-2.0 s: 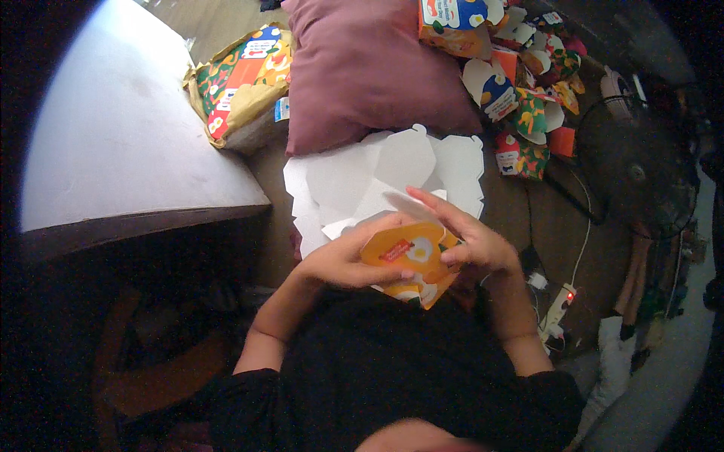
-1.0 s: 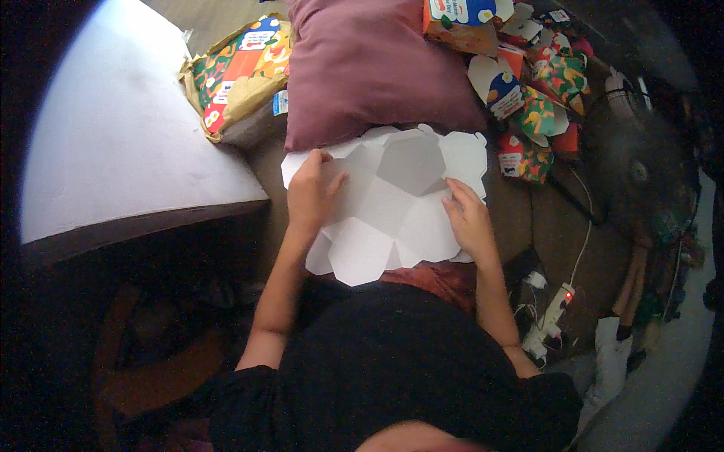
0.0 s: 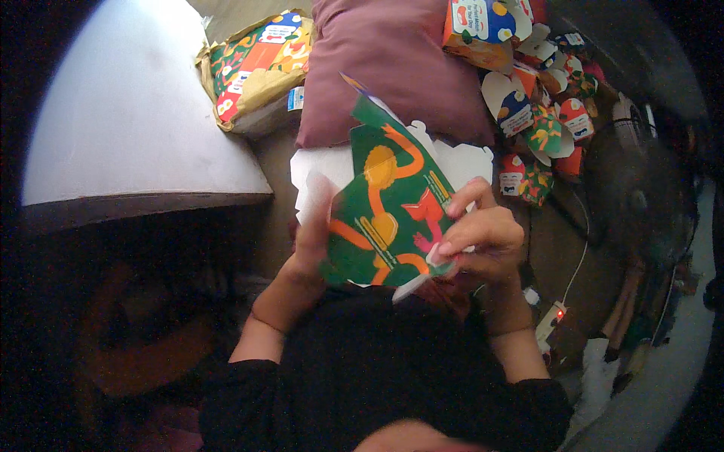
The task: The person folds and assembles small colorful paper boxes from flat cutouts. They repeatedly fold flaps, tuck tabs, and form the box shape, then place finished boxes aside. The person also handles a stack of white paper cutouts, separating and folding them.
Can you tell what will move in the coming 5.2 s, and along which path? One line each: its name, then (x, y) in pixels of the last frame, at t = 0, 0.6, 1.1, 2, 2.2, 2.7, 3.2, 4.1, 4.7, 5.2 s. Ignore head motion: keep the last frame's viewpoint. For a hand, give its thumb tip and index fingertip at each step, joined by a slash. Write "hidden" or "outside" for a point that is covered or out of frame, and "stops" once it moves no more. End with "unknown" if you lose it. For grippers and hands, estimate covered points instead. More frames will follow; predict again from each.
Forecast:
colorful paper box: (390, 203) (389, 186) (417, 209) (413, 264) (415, 270) (408, 242) (392, 193) (400, 203) (398, 187) (408, 205)
left hand: (318, 173)/(401, 178) (390, 221)/(390, 173) (417, 225)/(422, 194) (408, 241)/(423, 231) (411, 241)/(430, 238) (418, 249)/(423, 209) (364, 205)/(420, 184) (394, 229)/(400, 211) (405, 222)/(408, 207) (401, 233)/(386, 175)
right hand: (441, 272)/(450, 249) (432, 234)/(450, 228) (436, 238)/(472, 180) (456, 243)/(448, 228) (464, 255)/(456, 236) (454, 228)/(451, 204) (441, 253)/(451, 193) (444, 247)/(450, 223) (435, 217)/(447, 214) (430, 251)/(452, 162)

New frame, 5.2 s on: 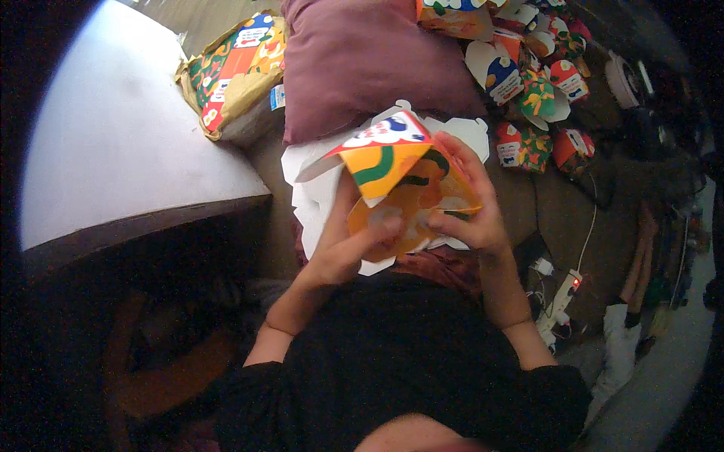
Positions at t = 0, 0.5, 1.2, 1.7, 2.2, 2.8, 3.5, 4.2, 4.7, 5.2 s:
colorful paper box: (398, 186) (418, 223) (422, 239) (413, 243) (561, 59) (550, 65) stops
colorful paper box: (372, 169) (372, 169) (372, 169) (372, 169) (372, 169) (387, 195) (385, 217) (369, 167) (401, 231) (394, 217)
left hand: (395, 217)/(372, 158) (404, 216)/(410, 191) (408, 228)/(418, 203) (418, 249)/(421, 208) (355, 169)/(337, 140) (339, 171)/(325, 156) (293, 170)/(399, 172) (369, 205)/(365, 160) (398, 226)/(411, 198) (396, 233)/(403, 216)
right hand: (428, 231)/(440, 137) (444, 185)/(434, 172) (464, 220)/(452, 205) (445, 242)/(432, 174) (567, 108)/(614, 86) (443, 170)/(442, 153) (445, 221)/(446, 201) (427, 211)/(442, 198) (431, 206)/(415, 182) (449, 185)/(442, 154)

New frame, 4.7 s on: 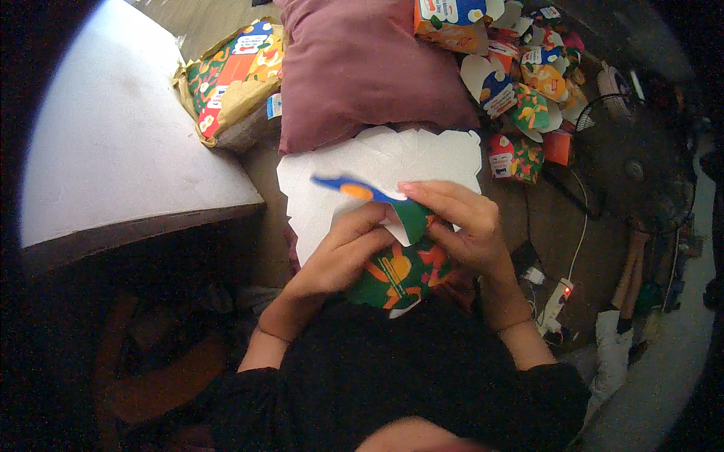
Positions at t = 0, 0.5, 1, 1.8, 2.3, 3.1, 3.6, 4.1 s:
colorful paper box: (396, 243) (390, 229) (387, 251) (367, 219) (350, 204) (367, 201) (391, 223) (407, 234)
left hand: (393, 237)/(406, 210) (391, 244)/(398, 228) (380, 251)/(394, 225) (275, 188)/(376, 164) (260, 204)/(338, 165) (375, 232)/(377, 217) (387, 231)/(382, 201) (384, 238)/(409, 220)
right hand: (425, 218)/(411, 195) (443, 197)/(438, 167) (442, 223)/(431, 210) (416, 243)/(411, 226) (404, 262)/(410, 237) (414, 239)/(427, 207) (408, 244)/(418, 167) (442, 203)/(438, 187)

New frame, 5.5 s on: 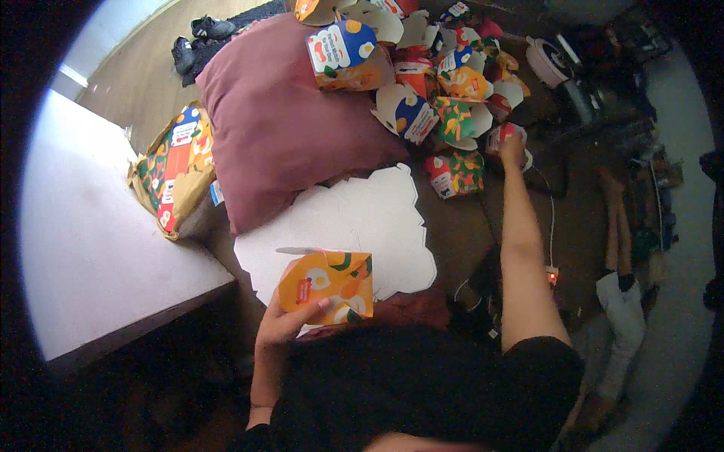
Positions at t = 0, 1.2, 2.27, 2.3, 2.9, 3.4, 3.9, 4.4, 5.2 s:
colorful paper box: (328, 287) (313, 273) (389, 6) stops
red patterned paper box: (506, 142) (419, 64) stops
white paper cutout: (345, 232) (345, 232) (345, 232) (345, 232) (345, 232) (345, 232) (337, 253) (272, 278) (343, 253)
left hand: (329, 303)/(320, 259) (307, 293)/(296, 256) (288, 266)/(245, 257) (287, 268)/(245, 262) (283, 272)/(241, 257) (282, 274)/(234, 258) (257, 272)/(227, 259) (216, 294)/(200, 276) (282, 283)/(229, 281)
right hand: (502, 139)/(520, 133) (365, 168)/(360, 116) (405, 80)/(440, 42) (409, 95)/(440, 59) (496, 159)/(500, 150) (489, 164)/(494, 160) (497, 156)/(505, 155) (443, 201)/(436, 189) (405, 259)/(415, 233)

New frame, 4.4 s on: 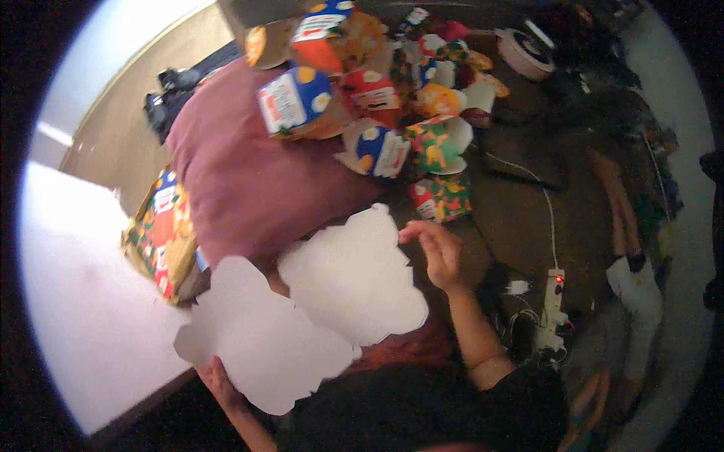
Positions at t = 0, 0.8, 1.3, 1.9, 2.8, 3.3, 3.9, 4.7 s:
white paper cutout: (262, 337) (330, 298) (350, 306) (379, 269) (341, 303) (338, 301) (340, 296) (337, 295)
left hand: (216, 354)/(200, 337) (268, 347)/(219, 353) (264, 353)/(215, 328) (259, 254)/(261, 246) (258, 250)/(256, 246) (258, 240)/(255, 237) (258, 237)/(257, 234) (241, 237)/(245, 231)
right hand: (418, 238)/(409, 227) (368, 329)/(376, 298) (399, 267)/(392, 267) (414, 241)/(410, 242) (368, 286)/(362, 271) (359, 287)/(356, 271) (363, 281)/(365, 261) (359, 281)/(360, 262)

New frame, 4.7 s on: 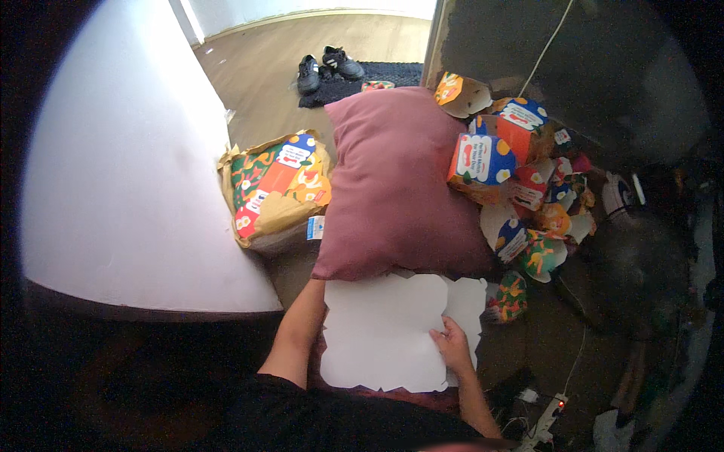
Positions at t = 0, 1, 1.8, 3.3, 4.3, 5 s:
white paper cutout: (385, 333) (382, 329) (383, 331) (403, 337) (409, 333) (367, 329)
stack of white paper cutouts: (462, 311) (462, 311) (459, 328) (445, 320) (473, 318) (452, 332)
left hand: (332, 236)/(335, 233) (310, 259)/(320, 250) (340, 317)/(328, 299) (362, 328)/(341, 308) (362, 325)/(361, 312) (324, 315)/(320, 301)
right hand: (430, 331)/(434, 316) (423, 331)/(430, 316) (473, 329)/(475, 316) (464, 334)/(473, 317) (479, 334)/(478, 325) (483, 329)/(496, 326)

